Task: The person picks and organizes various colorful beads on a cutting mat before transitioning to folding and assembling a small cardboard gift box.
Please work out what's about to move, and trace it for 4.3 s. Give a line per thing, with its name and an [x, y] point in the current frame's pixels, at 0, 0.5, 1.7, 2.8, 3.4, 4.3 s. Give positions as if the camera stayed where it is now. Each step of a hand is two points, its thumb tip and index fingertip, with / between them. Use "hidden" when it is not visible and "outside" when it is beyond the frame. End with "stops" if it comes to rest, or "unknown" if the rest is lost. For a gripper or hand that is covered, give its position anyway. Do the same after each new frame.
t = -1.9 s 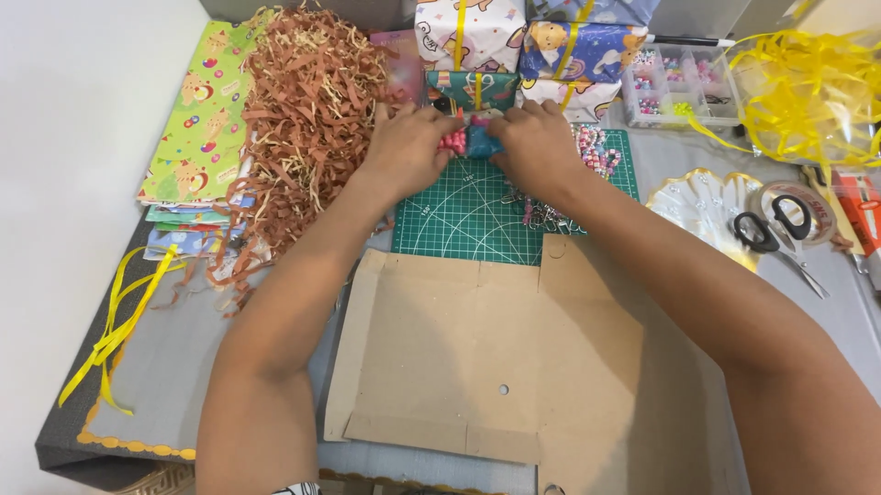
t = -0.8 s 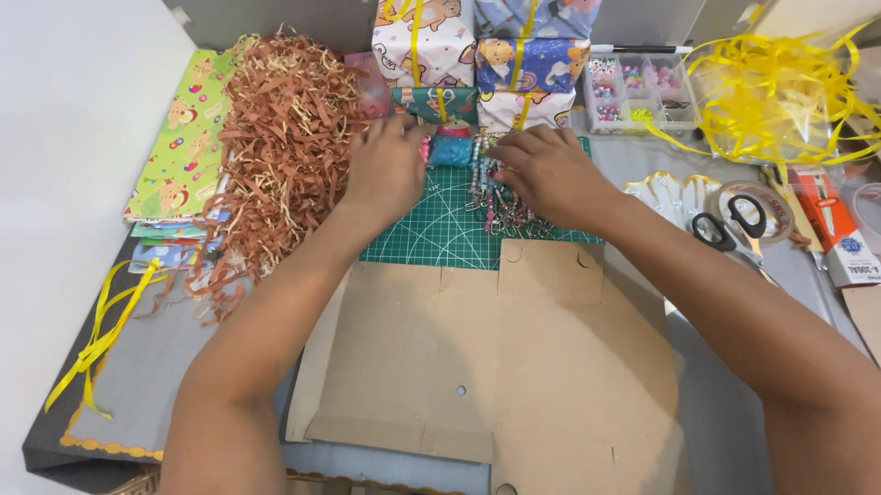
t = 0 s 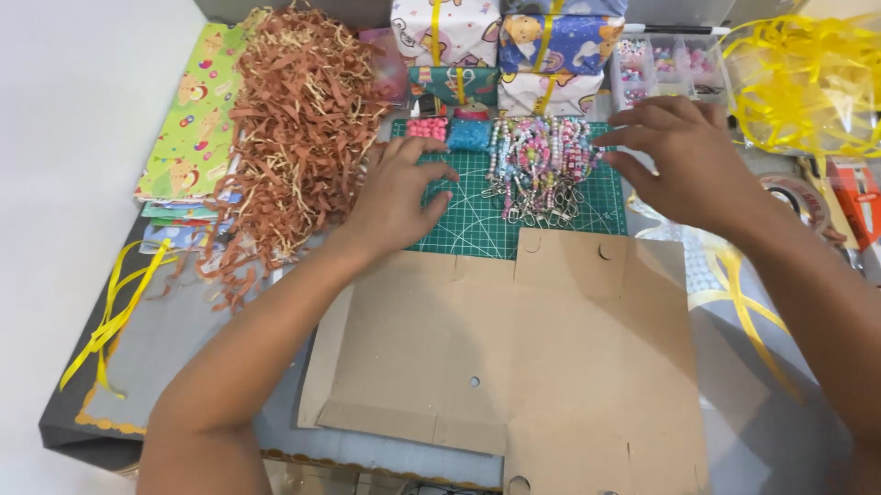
brown cardboard box blank: [509, 360] [504, 358] [515, 372] [526, 366] [571, 322] [514, 307]
black-handled scissors: [771, 227] [771, 227] [753, 171] [670, 167] stops
left hand: [448, 195]/[455, 183] [522, 277]/[531, 224] [537, 328]/[551, 292] [465, 372]/[476, 336] [427, 406]/[435, 372] [538, 487]/[560, 391]
right hand: [610, 159]/[598, 147] [659, 234]/[638, 231] [741, 167]/[754, 147] [645, 282]/[648, 268] [681, 227]/[680, 211] [621, 465]/[604, 397]

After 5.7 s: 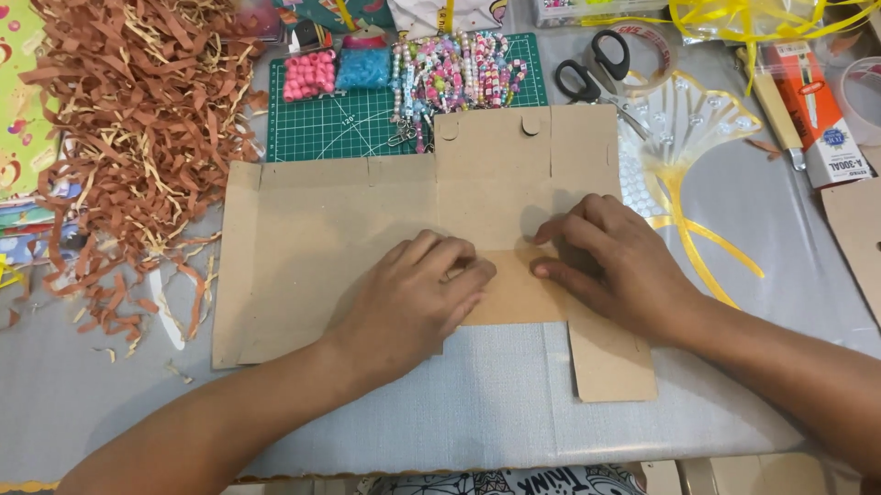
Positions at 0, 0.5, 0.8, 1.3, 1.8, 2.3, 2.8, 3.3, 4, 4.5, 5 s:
brown cardboard box blank: [438, 247] [437, 250] [437, 249] [441, 256] [440, 260] [446, 263] [445, 265] [446, 270] [445, 283] [434, 293] [469, 279]
left hand: [475, 290]/[486, 274] [476, 291]/[473, 293] [475, 298]/[476, 288] [489, 304]/[480, 257] [497, 305]/[496, 304] [457, 171]/[460, 116] [458, 165]/[466, 118] [495, 152]/[500, 136] [491, 249]/[507, 227] [485, 250]/[500, 225] [361, 193]/[363, 152]
right hand: [542, 263]/[545, 239] [617, 203]/[635, 167] [602, 186]/[632, 115] [626, 224]/[594, 201] [592, 242]/[585, 215] [587, 222]/[599, 208] [586, 221]/[597, 205] [586, 227]/[598, 204] [583, 221]/[560, 203] [536, 228]/[522, 196] [518, 248]/[514, 215]

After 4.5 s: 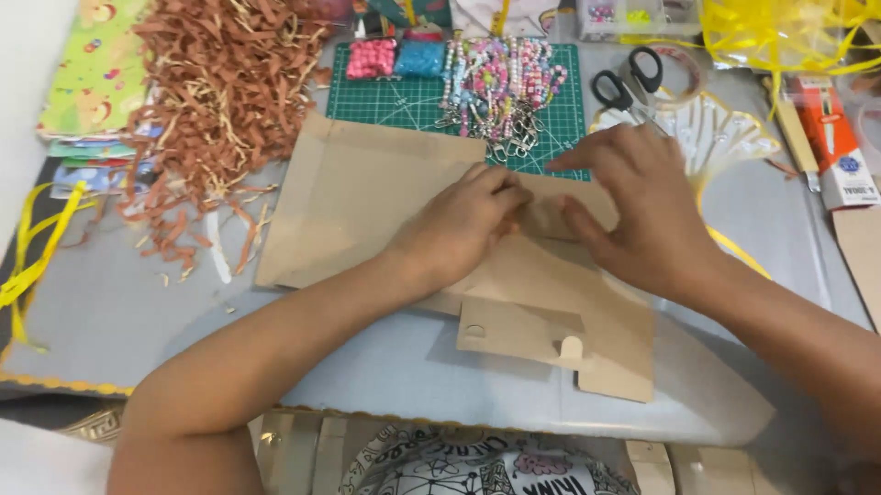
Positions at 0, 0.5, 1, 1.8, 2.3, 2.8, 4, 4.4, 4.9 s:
brown cardboard box blank: [461, 254] [491, 252] [502, 255] [498, 262] [498, 261] [492, 258] [498, 265] stops
left hand: [511, 223]/[527, 202] [403, 162]/[411, 125] [409, 178]/[413, 171] [410, 195]/[415, 196] [466, 226]/[422, 185] [354, 193]/[357, 195] [387, 306]/[384, 225] [387, 304]/[381, 229] [416, 302]/[385, 225]
right hand: [563, 199]/[554, 167] [540, 228]/[540, 198] [500, 188]/[486, 137] [478, 202]/[477, 201] [471, 218]/[455, 196] [473, 206]/[454, 182] [474, 361]/[443, 198] [466, 302]/[452, 203] [445, 319]/[456, 203]

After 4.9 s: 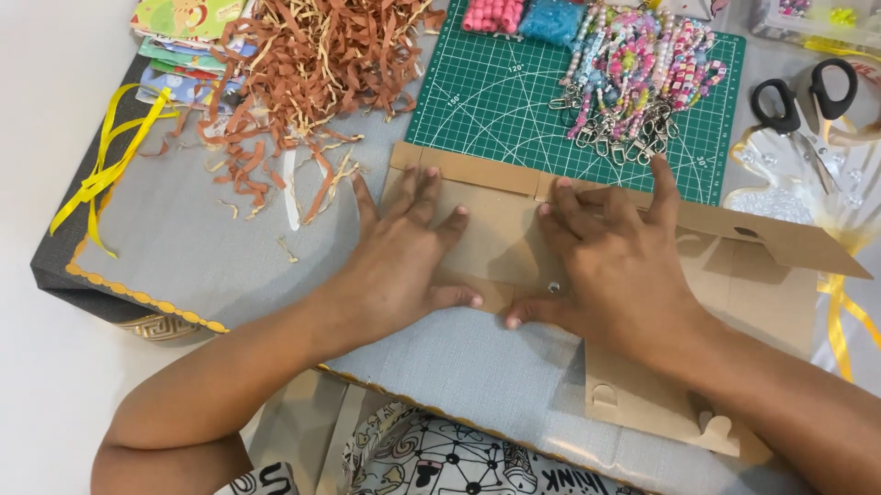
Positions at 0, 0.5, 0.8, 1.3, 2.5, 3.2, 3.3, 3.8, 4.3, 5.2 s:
brown cardboard box blank: [585, 282] [584, 284] [582, 282] [586, 279] [597, 291] [526, 191] [536, 189] [530, 185] [535, 198] [552, 176]
left hand: [480, 302]/[464, 211] [479, 310]/[463, 217] [436, 299]/[461, 214] [396, 305]/[437, 186] [448, 258]/[430, 220] [433, 300]/[430, 248] [446, 315]/[438, 256] [399, 258]/[442, 257] [445, 403]/[453, 370] [474, 339]/[454, 337]
right hand: [508, 330]/[551, 208] [490, 317]/[546, 201] [488, 321]/[548, 204] [511, 326]/[549, 217] [706, 203]/[696, 190] [491, 85]/[441, 80] [553, 128]/[519, 123] [634, 259]/[596, 218] [649, 329]/[612, 316] [628, 391]/[635, 351]

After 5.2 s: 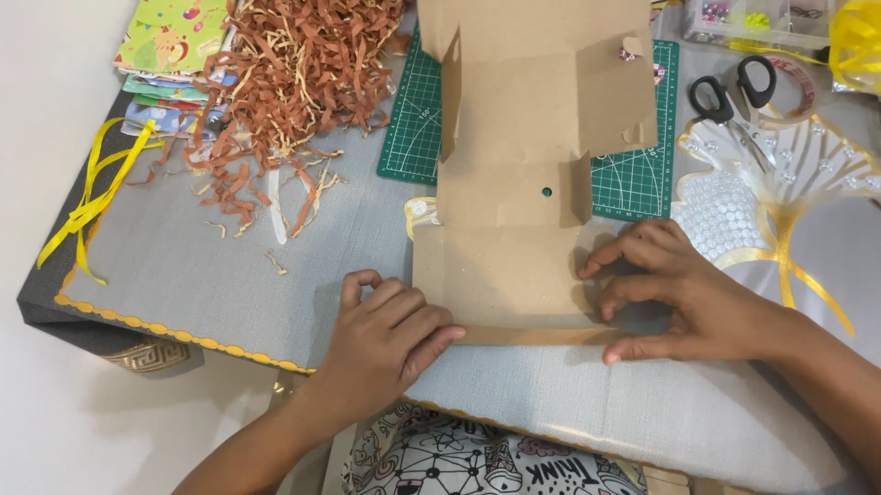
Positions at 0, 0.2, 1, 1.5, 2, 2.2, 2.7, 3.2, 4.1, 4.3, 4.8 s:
brown cardboard box blank: [520, 172] [525, 166] [527, 174] [527, 184] [536, 187] [541, 185] [541, 197] [540, 203] [541, 213] [544, 214] [558, 219]
left hand: [461, 327]/[443, 328] [452, 318]/[428, 310] [430, 365]/[471, 343] [523, 107]/outside [419, 122]/[432, 21] [417, 130]/[440, 21] [446, 102]/[444, 25] [483, 177]/[459, 4] [467, 46]/[462, 5] [539, 111]/[504, 90] [550, 127]/[495, 133]
right hand: [609, 364]/[612, 326] [591, 335]/[610, 321] [633, 335]/[565, 338] [685, 104]/[681, 86] [666, 104]/[672, 54] [676, 71]/[677, 40] [693, 75]/[683, 47] [697, 51]/[673, 53] [728, 39]/[674, 62] [698, 67]/[682, 48] [641, 97]/[653, 91]

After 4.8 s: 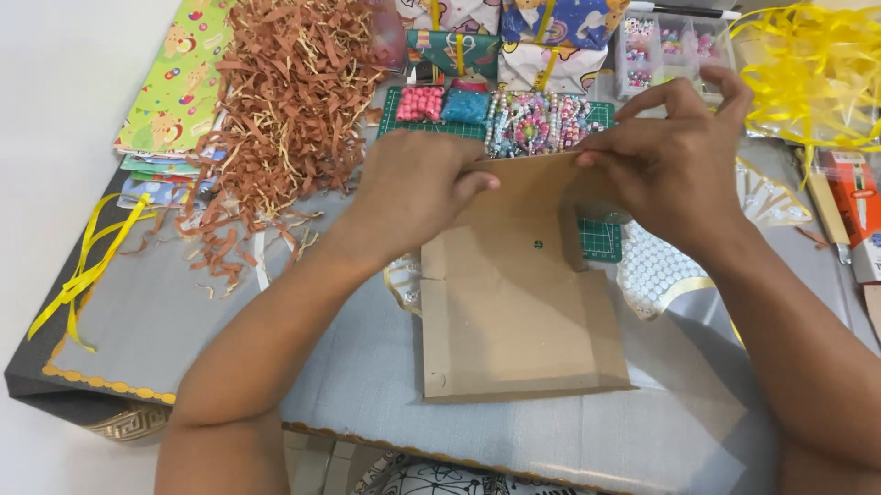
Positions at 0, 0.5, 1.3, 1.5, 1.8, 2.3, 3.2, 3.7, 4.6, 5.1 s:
brown cardboard box blank: [516, 261] [537, 266] [491, 275] [486, 274] [475, 255] [462, 264] [466, 258] [471, 255] [466, 248] [456, 241]
left hand: [501, 182]/[454, 190] [486, 173]/[445, 196] [508, 177]/[492, 191] [465, 180]/[489, 185] [459, 143]/[455, 162] [374, 189]/[394, 129] [438, 375]/[438, 307] [482, 303]/[495, 301] [365, 332]/[379, 328] [461, 325]/[478, 259]
right hand: [575, 153]/[584, 148] [560, 147]/[564, 156] [544, 170]/[547, 169] [557, 162]/[565, 163] [578, 136]/[590, 136] [542, 333]/[528, 277] [661, 379]/[623, 299] [630, 300]/[618, 295] [606, 362]/[591, 322] [591, 340]/[589, 322]

